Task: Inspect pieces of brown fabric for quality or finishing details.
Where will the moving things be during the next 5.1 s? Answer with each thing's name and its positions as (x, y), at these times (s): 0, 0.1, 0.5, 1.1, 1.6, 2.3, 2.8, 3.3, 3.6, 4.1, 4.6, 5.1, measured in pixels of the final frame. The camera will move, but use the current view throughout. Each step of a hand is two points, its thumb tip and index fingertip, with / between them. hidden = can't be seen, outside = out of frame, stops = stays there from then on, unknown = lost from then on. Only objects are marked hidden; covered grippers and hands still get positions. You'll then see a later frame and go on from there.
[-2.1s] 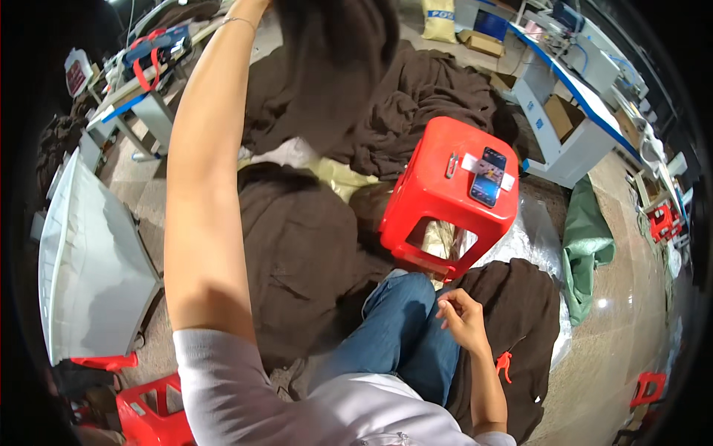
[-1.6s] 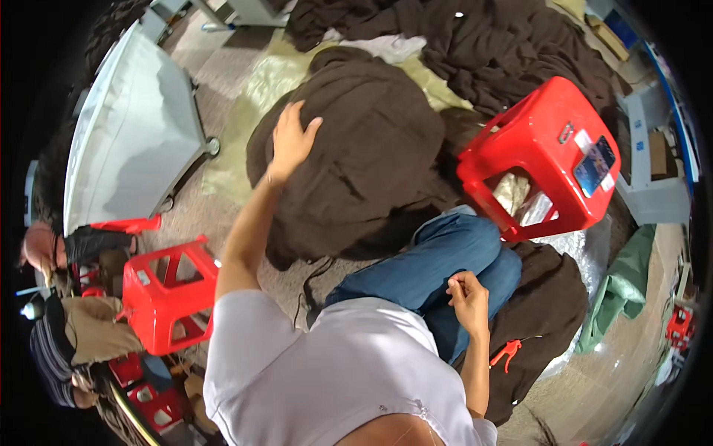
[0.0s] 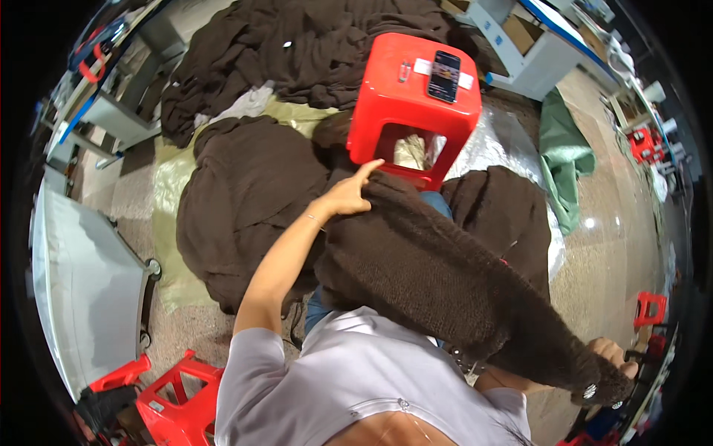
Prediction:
brown knit garment: (440, 279) (448, 280) (461, 282) (385, 263) (390, 270) (386, 268) (376, 251) (385, 264) (382, 267) (381, 267) (381, 270) (389, 260)
left hand: (368, 200)/(380, 161) (381, 181)/(379, 155) (406, 191)/(395, 181) (372, 249)/(368, 242) (394, 232)/(397, 212) (367, 261)/(366, 259) (363, 219)/(362, 209) (386, 238)/(389, 228) (383, 236)/(385, 226) (377, 241)/(384, 235) (384, 223)/(387, 220) (398, 204)/(405, 205)
right hand: (617, 378)/(607, 378) (622, 395)/(627, 385) (608, 355)/(611, 337) (457, 248)/(462, 234) (435, 223)/(443, 218) (435, 220)/(438, 211) (422, 281)/(412, 272) (403, 248)/(404, 233) (396, 252)/(395, 237) (397, 251)/(392, 236) (391, 252)/(386, 237) (411, 236)/(421, 222)

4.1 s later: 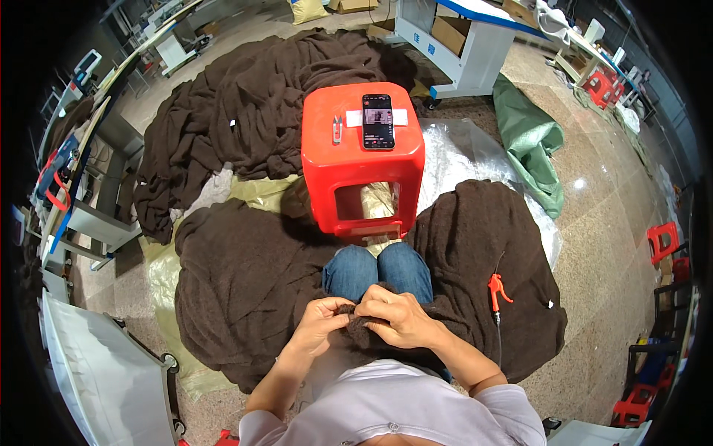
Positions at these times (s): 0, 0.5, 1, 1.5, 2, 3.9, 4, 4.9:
left hand: (352, 316)/(357, 308) (355, 296)/(357, 292) (356, 284)/(365, 281) (361, 295)/(362, 287) (356, 301)/(358, 296) (352, 287)/(355, 283) (350, 285)/(354, 282) (352, 282)/(355, 277)
right hand: (370, 324)/(360, 314) (365, 325)/(354, 316) (378, 309)/(379, 299) (381, 305)/(376, 296) (370, 314)/(377, 304) (374, 274)/(379, 278) (373, 275)/(378, 278) (361, 289)/(366, 288)

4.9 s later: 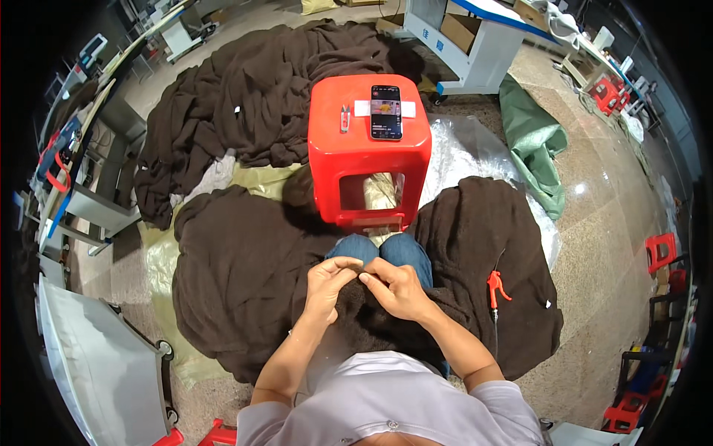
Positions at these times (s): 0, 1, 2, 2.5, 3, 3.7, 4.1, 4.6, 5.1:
brown knit garment: (371, 321) (368, 321) (381, 306) (373, 320) (371, 323) (371, 314) (375, 318) stops
left hand: (355, 270)/(358, 264) (350, 273)/(353, 262) (320, 258)/(328, 259) (362, 267)/(367, 268) (362, 287)/(360, 281) (353, 283)/(356, 275) (360, 281)/(357, 277) (368, 289)/(369, 281) (364, 278)/(366, 271)
right hand: (365, 277)/(370, 276) (363, 283)/(370, 282) (454, 266)/(450, 253) (384, 284)/(381, 277) (378, 293)/(371, 279) (397, 271)/(396, 264) (369, 285)/(371, 277) (376, 275)/(381, 272) (373, 275)/(380, 274)

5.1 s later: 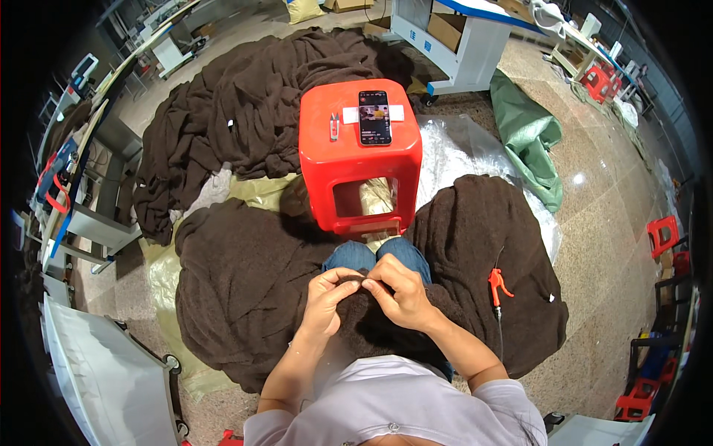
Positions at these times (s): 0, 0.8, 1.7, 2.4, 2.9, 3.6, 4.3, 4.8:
brown knit garment: (373, 329) (376, 325) (379, 319) (377, 322) (380, 321) (391, 306) (378, 321) (379, 327)
left hand: (360, 285)/(362, 279) (377, 276)/(378, 264) (380, 263)/(382, 254) (381, 269)/(380, 260) (369, 257)/(372, 246) (331, 255)/(337, 253) (376, 267)/(377, 258) (369, 288)/(371, 282)
right hand: (368, 282)/(375, 281) (383, 281)/(390, 280) (389, 261)/(393, 264) (386, 261)/(391, 258) (381, 270)/(388, 264) (456, 265)/(456, 254) (394, 274)/(392, 270) (389, 296)/(388, 288)

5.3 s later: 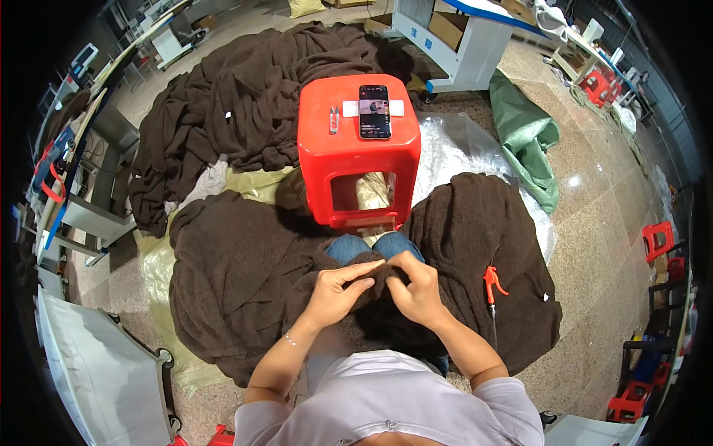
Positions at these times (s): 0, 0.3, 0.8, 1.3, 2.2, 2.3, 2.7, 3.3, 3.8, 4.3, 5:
brown knit garment: (373, 314) (375, 308) (371, 314) (374, 314) (385, 299) (383, 301) (377, 314) (375, 322) (368, 314) (378, 311) (244, 162)
left hand: (369, 278)/(374, 266) (355, 277)/(349, 273) (362, 273)/(360, 267) (371, 272)/(370, 266) (319, 249)/(327, 246) (320, 246)/(330, 245) (366, 258)/(373, 255) (366, 285)/(368, 282) (362, 269)/(367, 262) (355, 309)/(352, 283) (172, 24)/(175, 9)
right hand: (394, 273)/(394, 265) (400, 259)/(399, 239) (378, 272)/(382, 271) (380, 271)/(385, 269) (445, 259)/(440, 246) (452, 258)/(445, 245) (401, 284)/(398, 273) (384, 288)/(378, 275) (378, 277)/(380, 269) (398, 299)/(382, 263) (384, 259)/(380, 237)

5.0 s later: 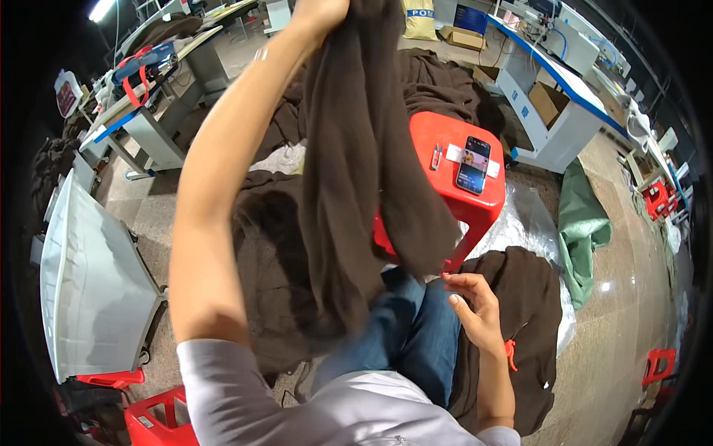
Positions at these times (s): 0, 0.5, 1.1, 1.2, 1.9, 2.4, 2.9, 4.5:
brown knit garment: (362, 162) (336, 73) hidden hidden hidden hidden hidden hidden
brown knit garment: hidden hidden (277, 262) (279, 262) (371, 286) (360, 298) (378, 286) (483, 368)
left hand: (348, 2)/outside (315, 131)/(313, 123) (295, 254)/(290, 255) (308, 249)/(309, 251) (375, 334)/(373, 298) (373, 287)/(383, 289) (387, 287)/(400, 292) (460, 357)/(481, 340)
right hand: (451, 300)/(455, 281) (413, 327)/(413, 323) (408, 328)/(410, 327) (401, 327)/(406, 316) (471, 277)/(471, 268) (397, 320)/(387, 292) (406, 324)/(397, 318) unknown

